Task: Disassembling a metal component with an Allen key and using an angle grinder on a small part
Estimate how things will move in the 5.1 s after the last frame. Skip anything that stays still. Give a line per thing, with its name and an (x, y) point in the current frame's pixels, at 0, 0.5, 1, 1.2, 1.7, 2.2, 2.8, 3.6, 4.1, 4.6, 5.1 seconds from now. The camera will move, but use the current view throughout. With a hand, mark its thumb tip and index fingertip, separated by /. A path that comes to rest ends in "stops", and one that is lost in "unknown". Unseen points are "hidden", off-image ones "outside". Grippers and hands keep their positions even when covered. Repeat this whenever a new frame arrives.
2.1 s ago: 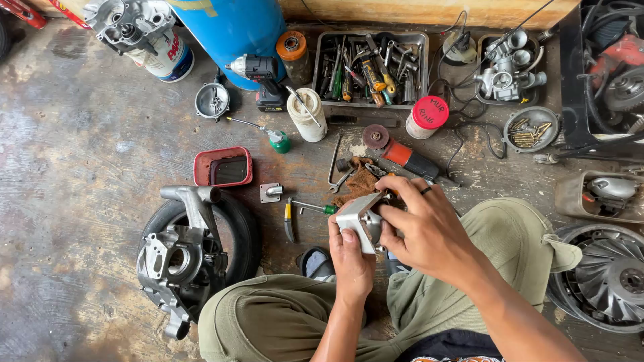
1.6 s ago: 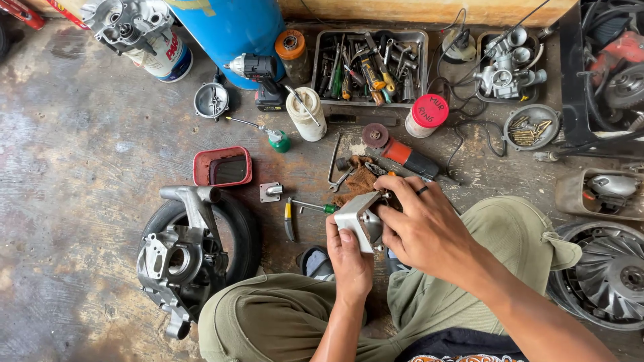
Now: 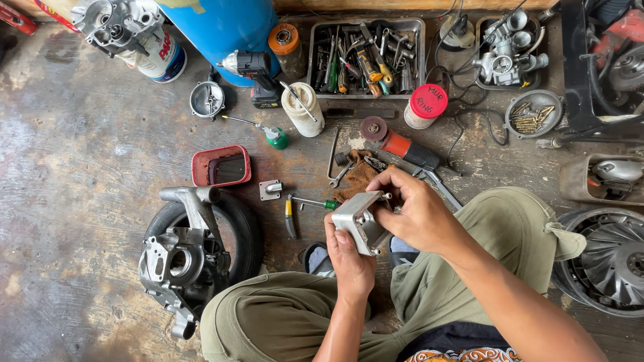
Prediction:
square aluminum housing: (360, 221) (361, 219) (360, 218) (321, 209) (269, 201) (294, 206) (292, 206) (314, 205) (316, 203) (318, 202) (323, 201)
long silver Allen key: (332, 154) (332, 154) (332, 154) (332, 154) (332, 154) (328, 139) (322, 141) (286, 193) (290, 191) (297, 188) (290, 186)
left hand: (337, 235)/(351, 210) (336, 234)/(354, 210) (325, 227)/(344, 214) (288, 217)/(307, 198) (235, 210)/(258, 195) (262, 212)/(288, 189) (259, 213)/(283, 197) (279, 208)/(304, 191) (286, 209)/(300, 188) (291, 207)/(300, 186) (294, 207)/(306, 185)
right hand: (377, 213)/(371, 196) (381, 215)/(372, 192) (386, 218)/(369, 189) (390, 166)/(380, 150) (352, 182)/(354, 167) (336, 170)/(332, 168) (329, 150)/(324, 134) (346, 190)/(349, 177) (355, 191)/(364, 181) (369, 195)/(359, 175) (359, 212)/(353, 180)

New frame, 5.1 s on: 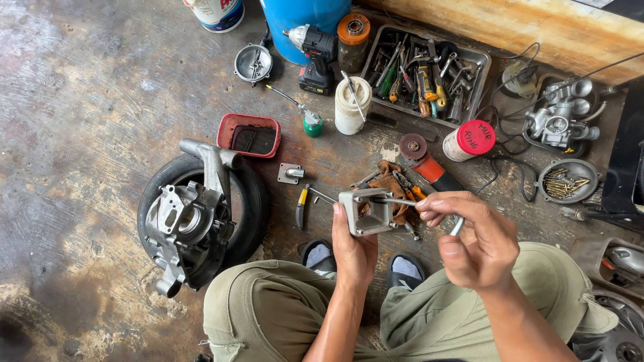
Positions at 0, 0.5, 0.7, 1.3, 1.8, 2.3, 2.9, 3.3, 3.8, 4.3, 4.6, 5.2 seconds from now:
square aluminum housing: (366, 211) (366, 211) (366, 211) (369, 211) (387, 214) (365, 211) (369, 215) (371, 216) (389, 218) (385, 217) (380, 215) (358, 210)
long silver Allen key: (423, 204) (423, 210) (423, 210) (430, 205) (434, 183) (433, 196) (448, 214) (454, 218) (443, 193) (438, 189) (435, 192) (431, 198)
left hand: (337, 208)/(353, 190) (334, 207)/(353, 194) (332, 204)/(356, 196) (339, 209)/(360, 189) (407, 227)/(345, 196) (342, 211)/(358, 189) (343, 216)/(362, 197) (341, 214)/(368, 199) (409, 246)/(361, 208) (399, 239)/(357, 201) (389, 234)/(350, 200) (348, 217)/(339, 193)
right hand: (440, 242)/(432, 206) (464, 243)/(440, 196) (492, 235)/(461, 209) (502, 233)/(467, 197) (467, 177)/(455, 176) (511, 215)/(488, 173) (528, 240)/(497, 220) (536, 247)/(498, 228) (485, 180)/(456, 177) (475, 177)/(456, 201) (474, 178)/(469, 210) (482, 193)/(461, 219)

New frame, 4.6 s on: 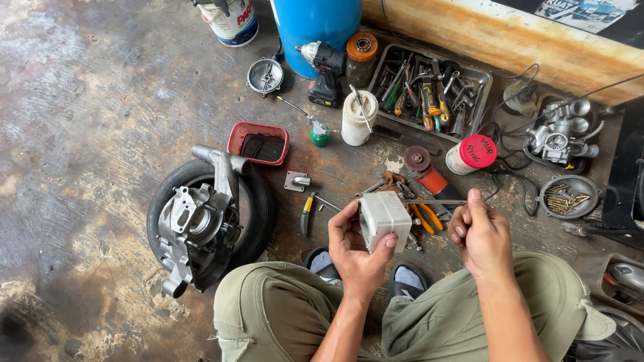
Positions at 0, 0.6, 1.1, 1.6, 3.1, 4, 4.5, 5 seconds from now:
square aluminum housing: (385, 221) (364, 217) (367, 217) (370, 219) (386, 222) (385, 222) (400, 219) (394, 217)
long silver Allen key: (439, 202) (434, 206) (443, 212) (449, 219) (445, 221) (448, 234) (462, 198) (454, 197)
left hand: (393, 239)/(357, 207) (354, 223)/(346, 200) (350, 220)/(355, 208) (343, 217)/(365, 204) (354, 218)/(388, 210) (356, 222)/(379, 205) (421, 241)/(375, 208) (410, 232)/(367, 207)
right hand: (476, 191)/(471, 221) (484, 204)/(464, 229) (492, 214)/(476, 234) (493, 260)/(479, 219) (429, 257)/(452, 226) (447, 281)/(467, 257) (526, 207)/(497, 183) (505, 206)/(485, 183)

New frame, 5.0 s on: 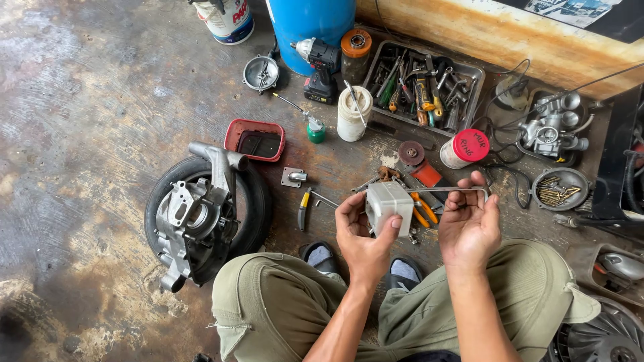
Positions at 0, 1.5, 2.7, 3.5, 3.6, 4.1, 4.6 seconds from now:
square aluminum housing: (389, 208) (384, 208) (367, 208) (372, 211) stops
long silver Allen key: (448, 189) (436, 195) (445, 213) (453, 216) stops
left hand: (405, 222)/(363, 199) (400, 219)/(357, 197) (346, 207)/(360, 198) stops
right hand: (497, 196)/(478, 175) (474, 201)/(457, 186) (481, 257)/(471, 211) (454, 253)/(461, 218) (450, 256)/(461, 222) (461, 249)/(474, 220) (488, 269)/(481, 215)

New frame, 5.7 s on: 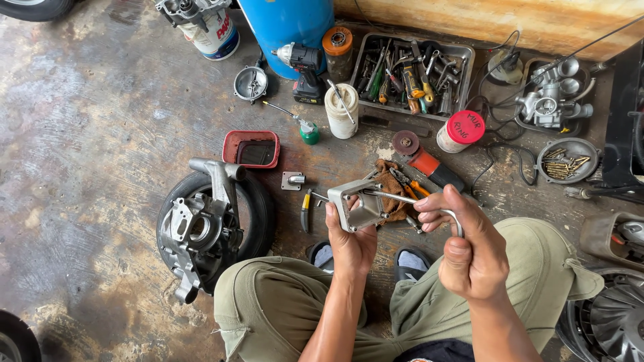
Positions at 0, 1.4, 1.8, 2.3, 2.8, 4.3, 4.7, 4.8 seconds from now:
square aluminum housing: (356, 204) (356, 206) (367, 206) (371, 205) (343, 202) (375, 203) (369, 202) (373, 205)
long silver Allen key: (415, 202) (443, 208) (421, 192) (408, 209) (383, 197) hidden (412, 197) (421, 194)
left hand: (326, 207)/(354, 198) (334, 206)/(349, 195) (369, 212)/(350, 194) (384, 209)/(353, 182) (315, 201)/(331, 190) (396, 217)/(357, 188) (387, 218)/(352, 176) (391, 221)/(362, 182)
right hand: (449, 237)/(449, 191) (509, 197)/(475, 173) (399, 195)/(405, 170) (395, 182)/(383, 173) (374, 198)/(364, 186) (386, 192)/(368, 201) (425, 172)/(418, 164) (448, 179)/(429, 166)

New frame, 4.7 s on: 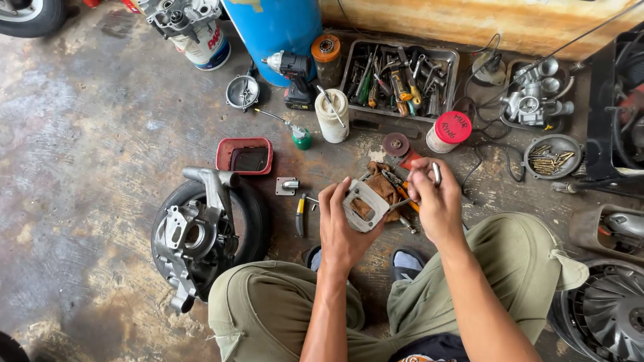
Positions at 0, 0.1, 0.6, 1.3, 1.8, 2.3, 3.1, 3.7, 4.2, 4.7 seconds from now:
square aluminum housing: (365, 205) (370, 209) (377, 213) (378, 213) (310, 178) (310, 175) (309, 184) stops
long silver Allen key: (408, 199) (416, 196) (405, 207) (405, 200) (372, 196) (375, 208) (380, 223) (380, 223) (380, 223) hidden
small dark metal part: hidden hidden hidden hidden (351, 192) (344, 193) (367, 151) (390, 186) (354, 185) (361, 196)
left hand: (384, 221)/(347, 180) (389, 223)/(358, 186) (391, 227)/(366, 190) (395, 227)/(367, 190) (322, 172)/(300, 175) (323, 183)/(301, 167) (360, 153)/(364, 149) (387, 188)/(386, 183) (352, 182)/(351, 180) (366, 189)/(364, 189)
right hand: (420, 174)/(413, 166) (442, 180)/(422, 169) (450, 197)/(416, 206) (450, 183)/(414, 192) (368, 175)/(369, 177) (349, 200)/(345, 198) (375, 151)/(375, 147) (398, 182)/(392, 188) (408, 216)/(408, 210) (376, 210)/(376, 206)

